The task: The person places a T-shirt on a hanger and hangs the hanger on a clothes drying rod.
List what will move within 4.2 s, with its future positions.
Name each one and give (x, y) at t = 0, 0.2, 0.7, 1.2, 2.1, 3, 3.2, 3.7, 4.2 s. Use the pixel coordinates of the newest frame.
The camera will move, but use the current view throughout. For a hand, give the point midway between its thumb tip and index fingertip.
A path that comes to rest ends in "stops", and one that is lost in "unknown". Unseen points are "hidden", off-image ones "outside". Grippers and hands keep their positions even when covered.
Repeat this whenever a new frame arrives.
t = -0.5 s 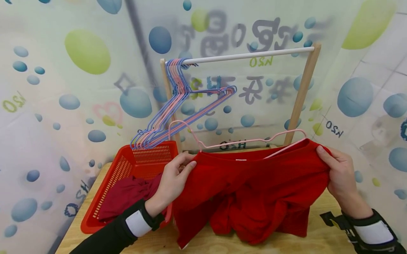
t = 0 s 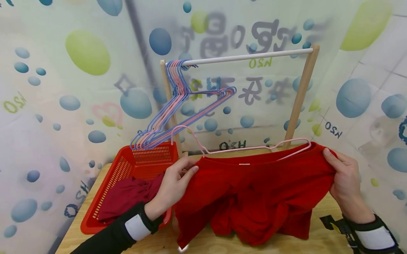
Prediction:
red T-shirt: (251, 194) (253, 194) (253, 197) (253, 199) (249, 200) (247, 201) stops
pink hanger: (211, 153) (212, 155) (215, 160) (216, 160) (217, 160) stops
left hand: (204, 166) (206, 168) (210, 172) (211, 172) (211, 169) stops

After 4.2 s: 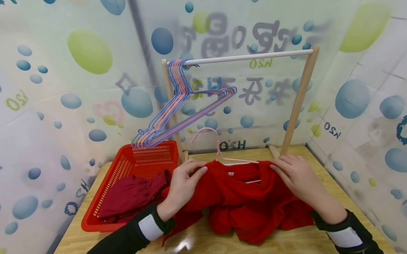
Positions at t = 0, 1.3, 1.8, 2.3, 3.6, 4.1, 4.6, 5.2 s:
pink hanger: (219, 157) (221, 157) (222, 156) (222, 157) (225, 157) (226, 158) stops
left hand: (213, 166) (215, 166) (216, 166) (216, 167) (218, 167) (219, 168) stops
right hand: (275, 167) (271, 165) (269, 164) (264, 163) (261, 164) (259, 164) (256, 165) (253, 164)

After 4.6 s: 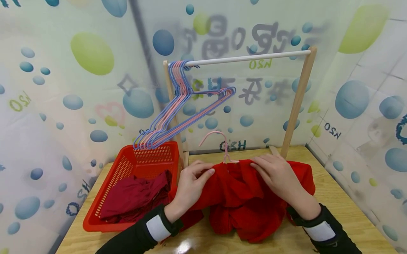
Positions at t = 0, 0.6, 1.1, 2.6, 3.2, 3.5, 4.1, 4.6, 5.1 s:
pink hanger: (227, 159) (229, 159) (231, 160) (262, 156) (271, 152) (265, 151) (256, 153) (252, 153) (249, 152)
left hand: (220, 168) (222, 169) (224, 169) (190, 173) (198, 166) (212, 169) (213, 172) (210, 172) (208, 172)
right hand: (256, 164) (253, 164) (252, 165) (278, 162) (286, 160) (279, 160) (272, 161) (277, 163) (284, 165)

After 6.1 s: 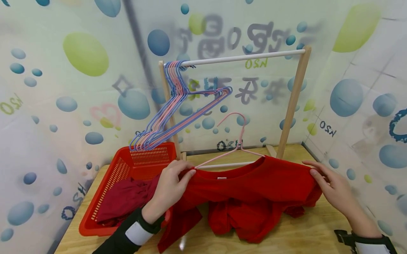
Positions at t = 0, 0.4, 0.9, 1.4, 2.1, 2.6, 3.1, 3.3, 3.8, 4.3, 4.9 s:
pink hanger: (240, 148) (237, 146) (237, 146) (240, 147) (240, 151) (236, 153) (228, 148) (226, 147) (229, 149) (238, 153) (247, 152)
left hand: (201, 170) (199, 170) (199, 170) (201, 171) (206, 166) (211, 169) (204, 166) (203, 165) (206, 167) (211, 169) (203, 175)
right hand: (312, 166) (318, 166) (323, 170) (299, 163) (290, 167) (287, 167) (312, 164) (323, 165) (322, 167) (284, 166) (293, 164)

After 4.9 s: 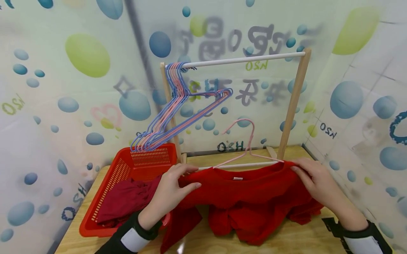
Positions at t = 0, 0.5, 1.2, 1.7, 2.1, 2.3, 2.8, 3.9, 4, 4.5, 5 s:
red T-shirt: (246, 200) (248, 199) (254, 194) (261, 182) (269, 175) (275, 169) (280, 152) (282, 152) (282, 152) (284, 154) (287, 151)
pink hanger: (248, 153) (260, 147) (278, 139) (283, 122) (289, 109) (291, 103) (294, 87) (284, 85) stops
left hand: (204, 176) (192, 177) (194, 172) (196, 171) (195, 173) (195, 174) (195, 175) (191, 177) (189, 178) (178, 176) (168, 175)
right hand: (294, 165) (305, 163) (319, 161) (326, 153) (332, 145) (335, 140) (339, 122) (327, 110) (326, 111) (323, 109) (271, 107)

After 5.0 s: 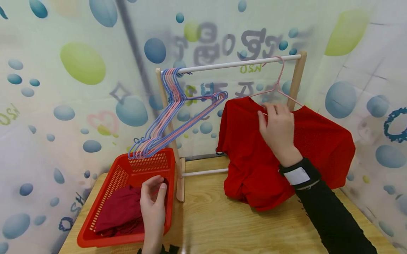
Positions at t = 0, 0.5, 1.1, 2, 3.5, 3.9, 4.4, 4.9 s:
blue hanger: hidden hidden (184, 104) (185, 106) (208, 120) (226, 135) (234, 145) (237, 155)
right hand: (266, 109) (209, 127) (171, 132) (172, 127) (202, 141) (222, 157) (241, 180) (258, 190)

